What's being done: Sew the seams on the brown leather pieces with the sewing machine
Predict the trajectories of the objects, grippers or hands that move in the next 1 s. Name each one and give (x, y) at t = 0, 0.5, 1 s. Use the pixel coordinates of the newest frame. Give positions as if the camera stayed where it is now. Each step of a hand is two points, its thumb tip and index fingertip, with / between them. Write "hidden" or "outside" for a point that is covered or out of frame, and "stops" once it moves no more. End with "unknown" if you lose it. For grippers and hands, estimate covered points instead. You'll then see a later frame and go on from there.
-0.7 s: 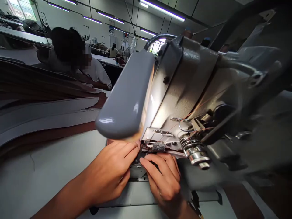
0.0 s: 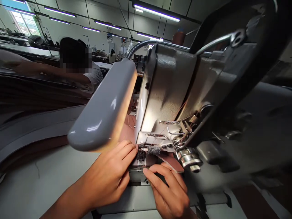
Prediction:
brown leather piece: (132, 139) (126, 130) (124, 130)
right hand: (156, 178)/(147, 172) (158, 172)/(157, 161) (155, 170)/(156, 156)

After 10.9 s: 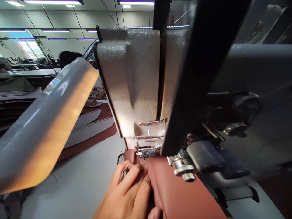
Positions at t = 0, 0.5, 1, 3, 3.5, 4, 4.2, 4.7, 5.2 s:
brown leather piece: (176, 189) (173, 190) (169, 189) (151, 182) (150, 183) (149, 184) (155, 184) stops
left hand: (153, 196)/(148, 200) (160, 206)/(152, 187) (142, 201)/(148, 182) (139, 194)/(147, 182) unknown

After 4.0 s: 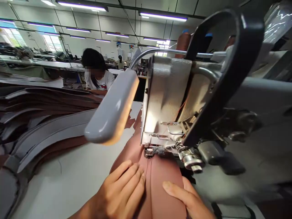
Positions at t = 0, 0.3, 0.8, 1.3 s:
left hand: (138, 194)/(146, 181) (142, 189)/(148, 178) (142, 182)/(148, 173) (142, 181)/(149, 168)

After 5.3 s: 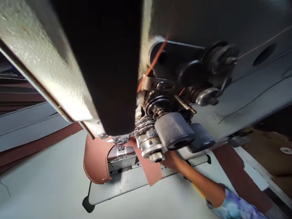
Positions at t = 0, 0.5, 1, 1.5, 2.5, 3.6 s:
brown leather piece: hidden (101, 153) (102, 141) (91, 154) (90, 133) (88, 144)

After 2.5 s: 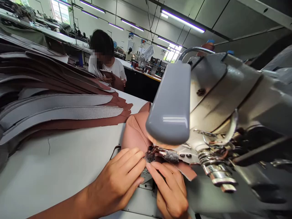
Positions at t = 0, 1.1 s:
brown leather piece: (137, 134) (134, 141)
right hand: (163, 180)/(151, 169) (174, 169)/(177, 164)

